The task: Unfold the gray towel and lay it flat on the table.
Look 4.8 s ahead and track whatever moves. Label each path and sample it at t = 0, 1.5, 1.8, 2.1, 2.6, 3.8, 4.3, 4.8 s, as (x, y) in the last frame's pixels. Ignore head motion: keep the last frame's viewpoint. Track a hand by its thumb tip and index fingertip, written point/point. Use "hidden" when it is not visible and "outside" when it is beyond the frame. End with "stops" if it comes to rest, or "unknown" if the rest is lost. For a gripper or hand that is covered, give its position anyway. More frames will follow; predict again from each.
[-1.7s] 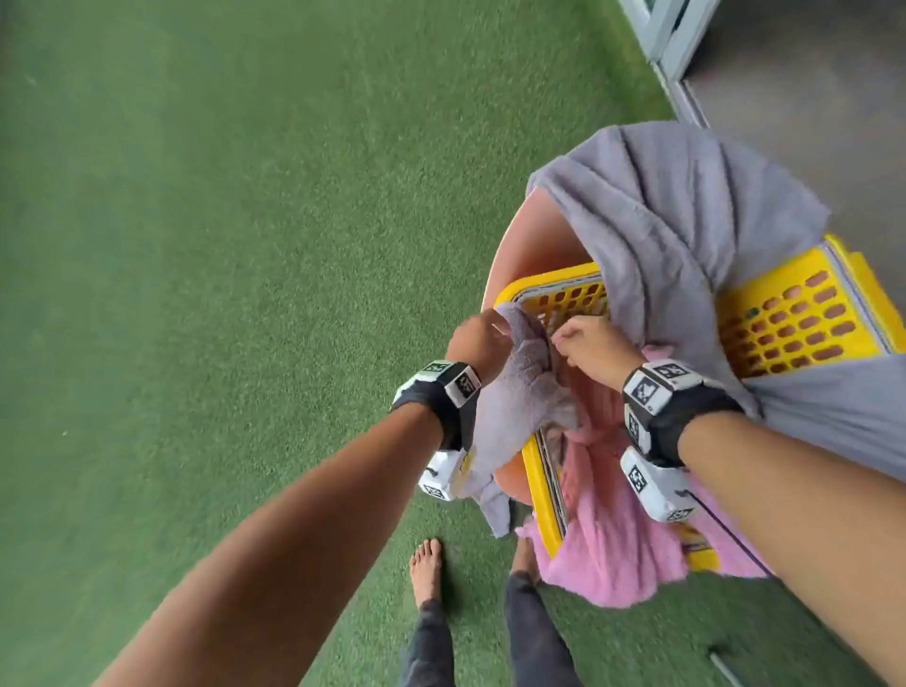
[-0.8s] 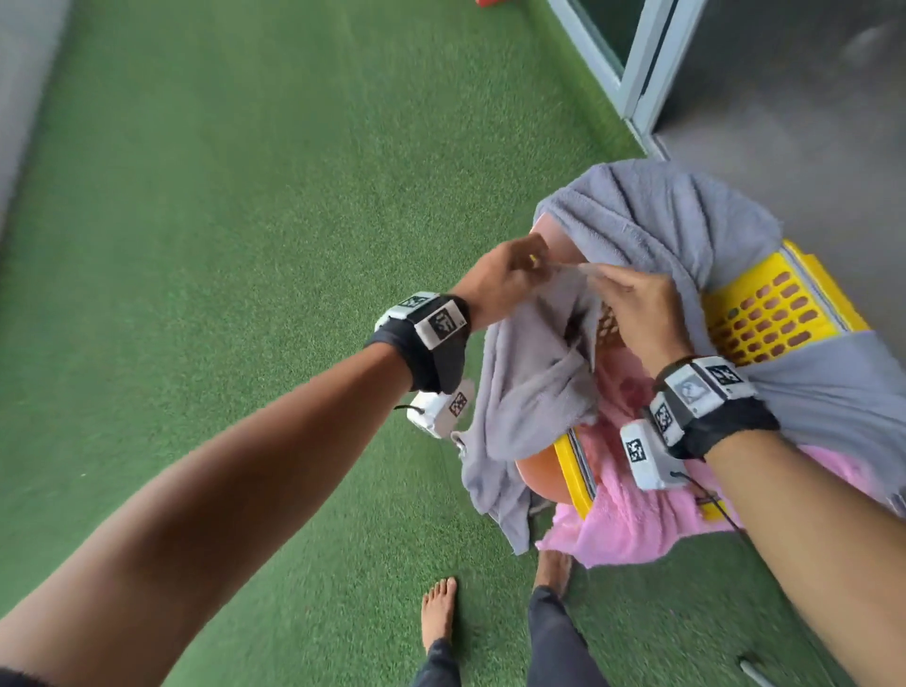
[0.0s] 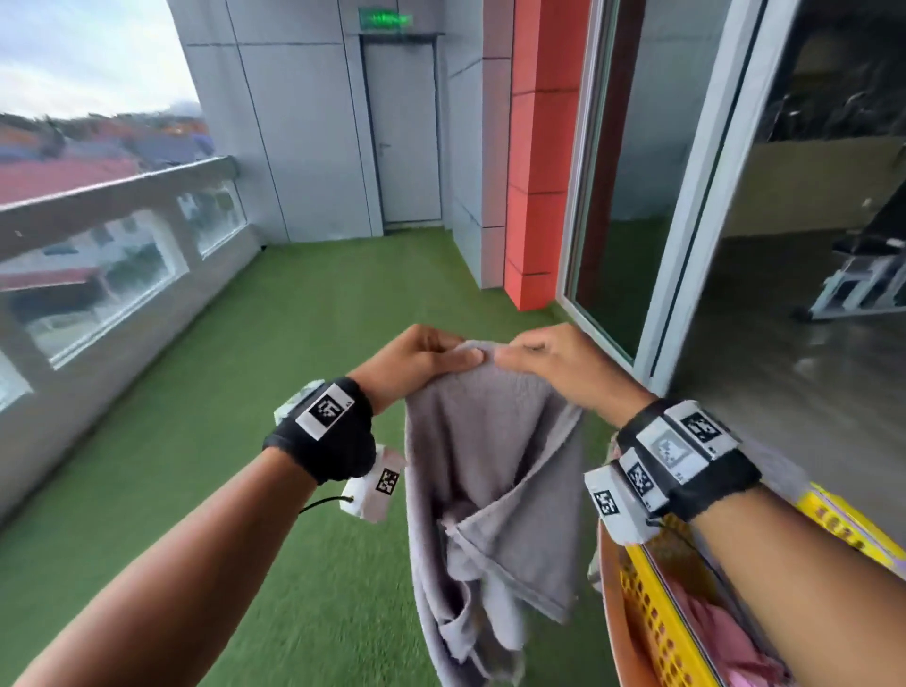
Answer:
gray towel: (493, 496) (456, 580) (484, 550) (497, 539) (519, 545) (494, 576) (498, 573) (519, 549)
left hand: (484, 357)/(471, 382) (484, 429)/(475, 447) (482, 439)/(463, 465) (498, 437)/(490, 458) (506, 433)/(501, 453) (502, 413)/(489, 449) (533, 414)/(516, 444) (521, 442)/(504, 466)
right hand: (497, 347)/(503, 365) (476, 453)/(468, 448) (525, 397)/(532, 414) (528, 386)/(527, 403) (530, 390)/(528, 398) (520, 426)/(520, 444) (514, 451)/(504, 453) (569, 410)/(555, 416)

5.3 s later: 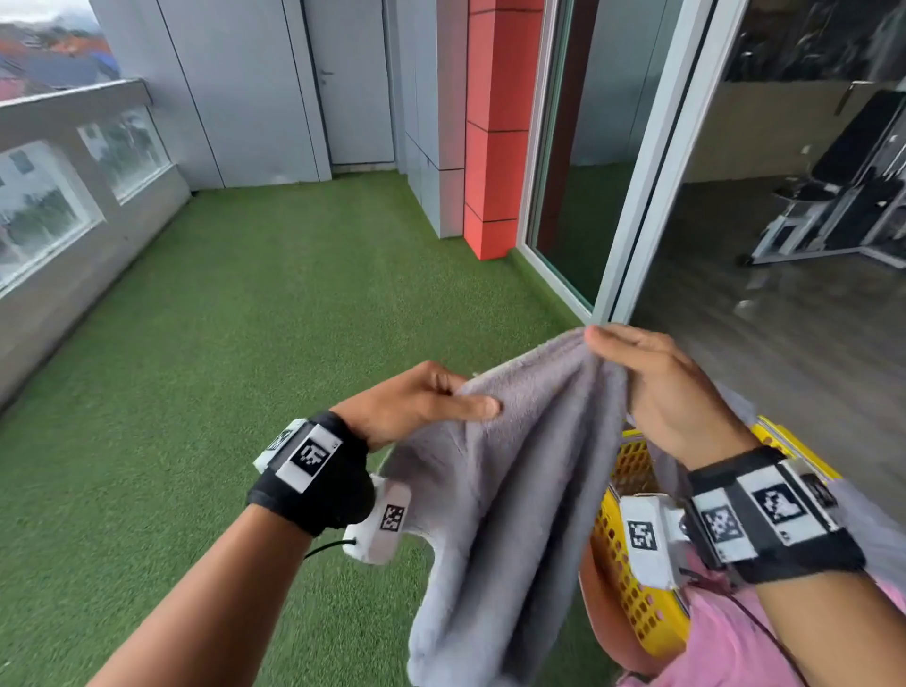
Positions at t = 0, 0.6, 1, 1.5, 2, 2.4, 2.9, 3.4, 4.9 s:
gray towel: (512, 503) (490, 533) (489, 517) (496, 511) (496, 517) (487, 507) (506, 500) (522, 486) outside
left hand: (497, 409)/(474, 435) (501, 360)/(489, 378) (494, 369)/(496, 374) (512, 362)/(506, 383) (519, 398)/(507, 434) (507, 372)/(507, 417) (514, 369)/(499, 429) (503, 364)/(483, 426) outside
right hand: (584, 334)/(561, 341) (490, 423)/(522, 440) (485, 406)/(500, 427) (528, 351)/(528, 380) (559, 320)/(549, 323) (520, 372)/(529, 395) (559, 330)/(561, 365) (572, 326)/(560, 343) outside

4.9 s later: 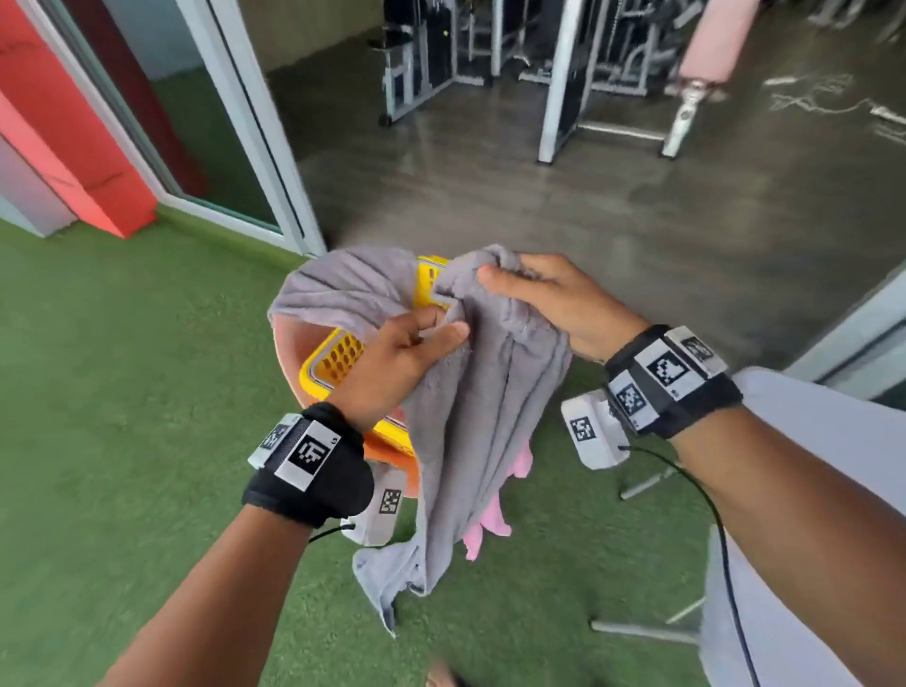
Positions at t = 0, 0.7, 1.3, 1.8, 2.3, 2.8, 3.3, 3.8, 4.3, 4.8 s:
gray towel: (474, 418) (691, 429) (767, 501) (791, 519) (794, 510) (855, 542) outside outside outside outside
left hand: (466, 328)/(442, 359) (648, 528)/(635, 544) outside/(870, 606) outside/(860, 600) (890, 675)/(868, 606) outside outside outside outside outside
right hand: (478, 274)/(468, 278) (706, 259)/(709, 281) (831, 390)/(820, 381) (798, 437)/(777, 411) (843, 451)/(846, 447) outside outside outside outside outside

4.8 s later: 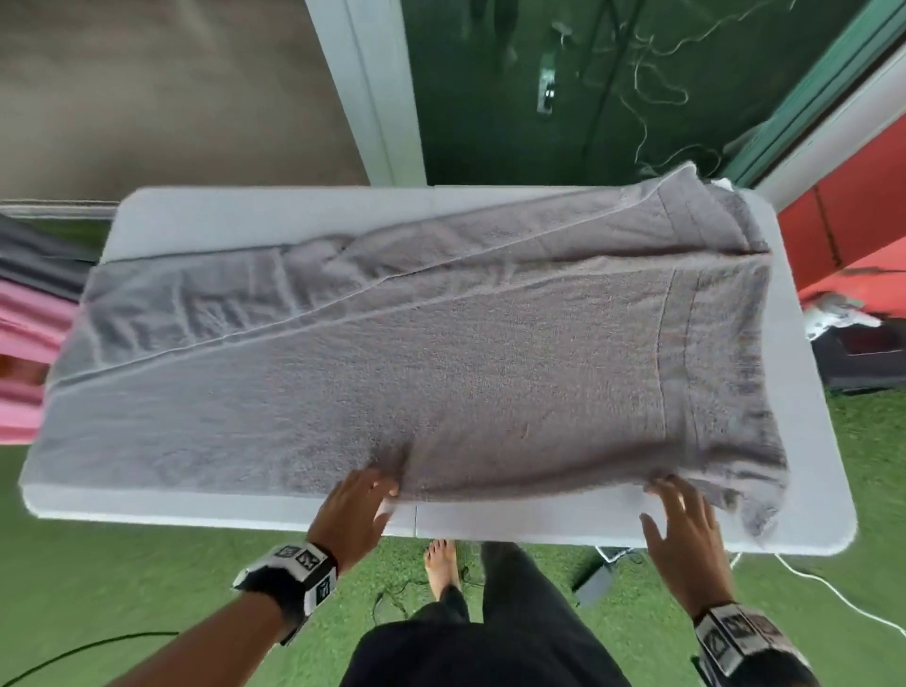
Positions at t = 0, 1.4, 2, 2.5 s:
gray towel: (411, 361) (427, 410) (337, 399) (250, 393)
left hand: (385, 538)/(394, 502) (398, 571)/(414, 563) (100, 544)/(119, 527) (31, 503)/(55, 475)
right hand: (647, 532)/(651, 497) (632, 593)/(619, 588) (265, 532)/(258, 523) (261, 530)/(252, 516)

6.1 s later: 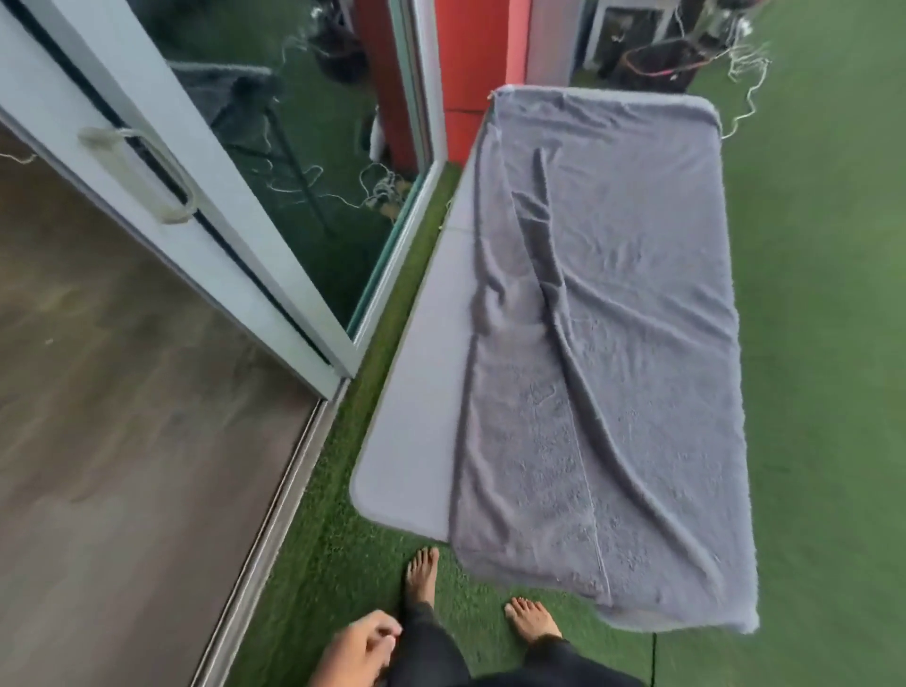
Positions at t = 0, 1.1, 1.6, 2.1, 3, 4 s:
gray towel: (609, 326) (611, 320) (577, 330) (523, 315) (539, 299) (569, 311)

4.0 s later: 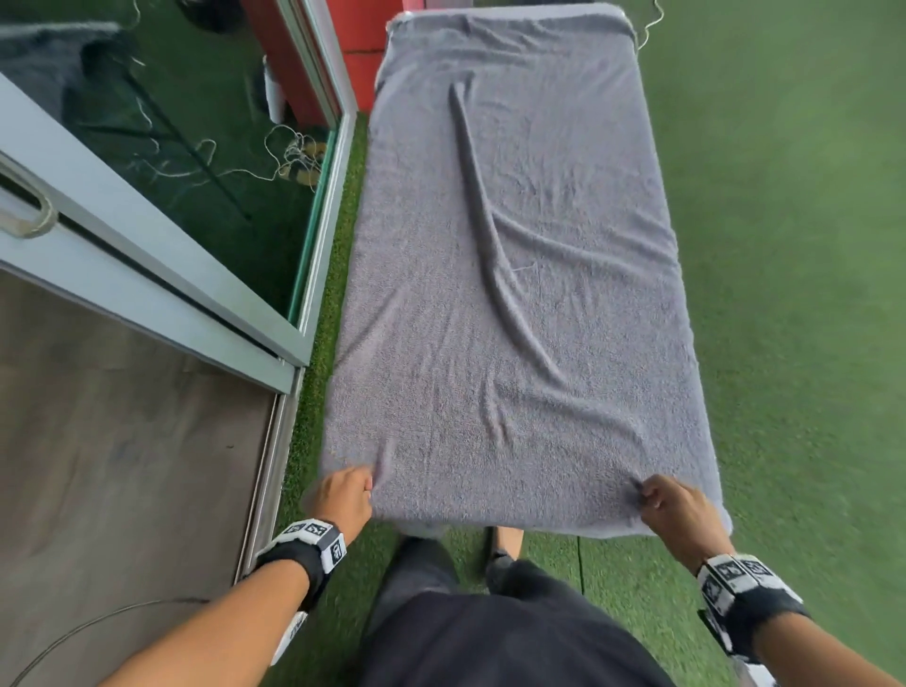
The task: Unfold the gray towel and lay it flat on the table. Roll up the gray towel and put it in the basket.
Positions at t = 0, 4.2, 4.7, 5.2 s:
gray towel: (512, 262) (520, 105) stops

